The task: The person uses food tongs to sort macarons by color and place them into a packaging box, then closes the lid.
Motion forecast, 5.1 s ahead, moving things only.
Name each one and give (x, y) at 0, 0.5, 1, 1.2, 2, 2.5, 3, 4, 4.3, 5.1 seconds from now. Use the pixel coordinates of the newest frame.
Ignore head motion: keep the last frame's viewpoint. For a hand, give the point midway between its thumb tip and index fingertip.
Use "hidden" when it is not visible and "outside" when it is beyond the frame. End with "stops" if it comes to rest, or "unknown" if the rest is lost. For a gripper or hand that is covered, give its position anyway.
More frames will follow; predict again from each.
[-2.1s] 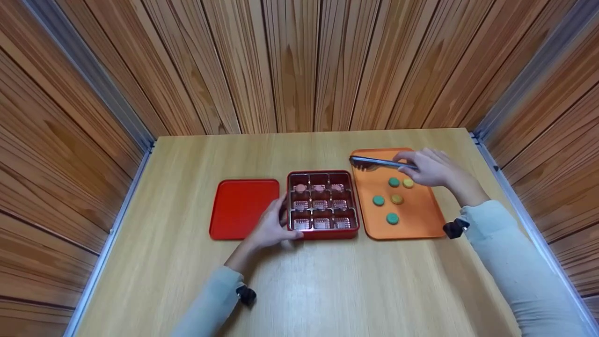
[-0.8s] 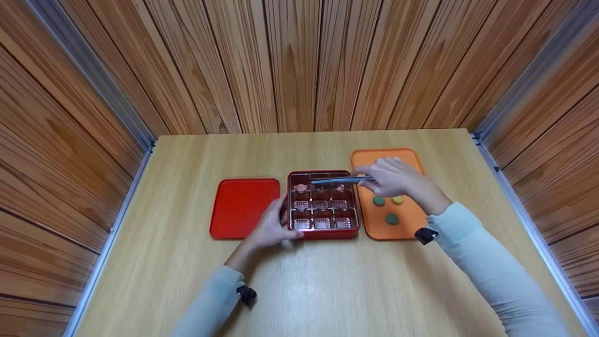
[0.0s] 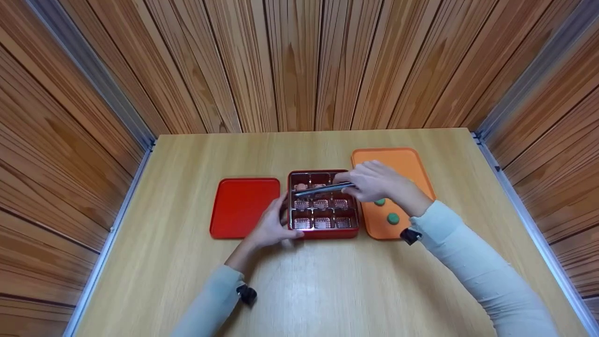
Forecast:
metal food tongs: (326, 190) (325, 191) (325, 189) (328, 187) (366, 181) (391, 182) (409, 188) (420, 193) (420, 193) (414, 186)
right hand: (344, 189) (340, 189) (341, 188) (344, 185) (386, 182) (408, 186) (427, 192) (436, 198) (437, 199) (432, 191)

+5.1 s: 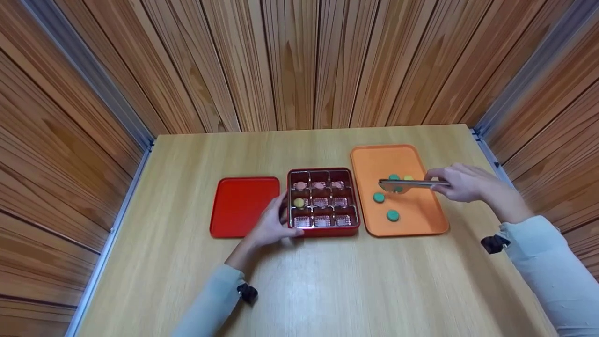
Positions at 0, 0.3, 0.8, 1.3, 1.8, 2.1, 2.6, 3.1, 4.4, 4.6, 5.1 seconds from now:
metal food tongs: (413, 183) (405, 178) (391, 175) (376, 176) (357, 182) (348, 183) (341, 187) (343, 188) (389, 173) (398, 172) (419, 173)
right hand: (431, 188) (423, 183) (411, 179) (395, 180) (378, 183) (368, 184) (361, 186) (360, 187) (403, 177) (414, 176) (433, 177)

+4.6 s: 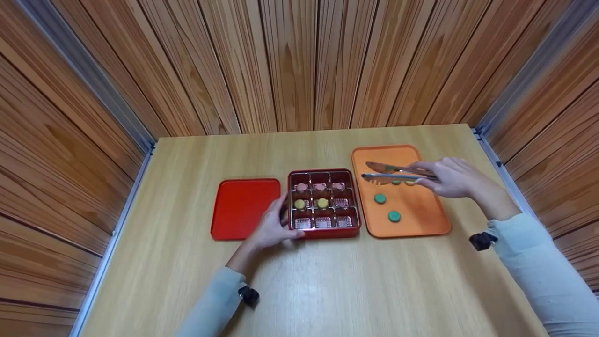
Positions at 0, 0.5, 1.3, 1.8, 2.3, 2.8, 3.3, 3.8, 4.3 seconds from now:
metal food tongs: (399, 173) (420, 173) (432, 175) (431, 177) (431, 179) (432, 176) (426, 174) (420, 172) (411, 172)
right hand: (415, 177) (434, 177) (448, 182) (446, 184) (446, 188) (448, 184) (442, 182) (436, 179) (429, 179)

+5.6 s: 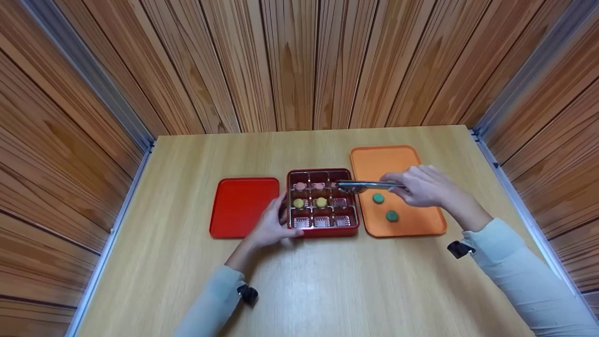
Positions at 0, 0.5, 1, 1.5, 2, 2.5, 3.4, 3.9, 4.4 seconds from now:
metal food tongs: (371, 185) (365, 190) (365, 191) (371, 186) (390, 182) (402, 184) (400, 193) stops
right hand: (390, 189) (385, 193) (385, 194) (391, 189) (406, 186) (418, 189) (416, 198) stops

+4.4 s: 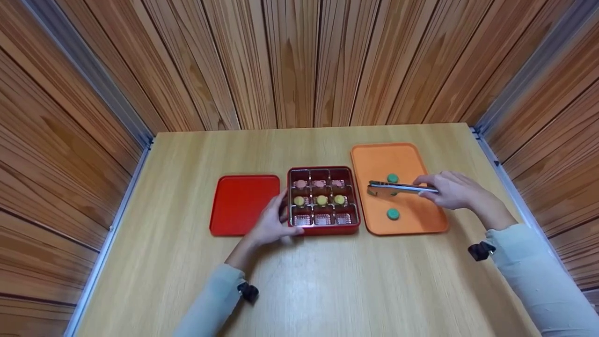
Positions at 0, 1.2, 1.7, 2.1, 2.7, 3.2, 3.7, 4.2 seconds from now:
metal food tongs: (402, 188) (393, 176) (379, 179) (365, 183) (350, 190) (336, 197) (327, 202) (328, 203)
green macaron: (379, 191) hidden hidden hidden hidden hidden hidden (301, 220)
right hand: (419, 194) (413, 183) (398, 185) (386, 188) (369, 194) (357, 197) (350, 202) (351, 201)

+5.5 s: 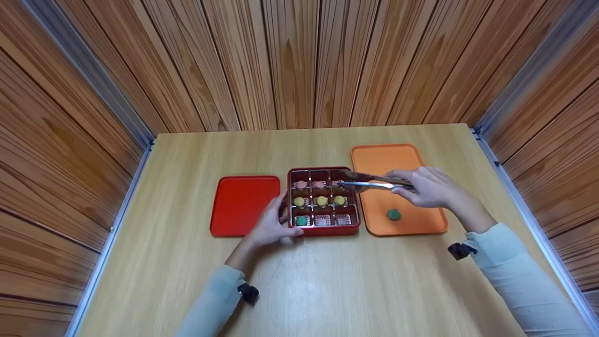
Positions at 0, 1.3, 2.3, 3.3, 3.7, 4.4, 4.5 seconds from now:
metal food tongs: (373, 182) (411, 171) (414, 177) (412, 172) (403, 172) (382, 176) (379, 178)
green macaron: (393, 179) (393, 179) (392, 177) (390, 170) (381, 170) (358, 175) (355, 177)
right hand: (393, 186) (427, 178) (429, 184) (427, 180) (421, 179) (401, 181) (398, 183)

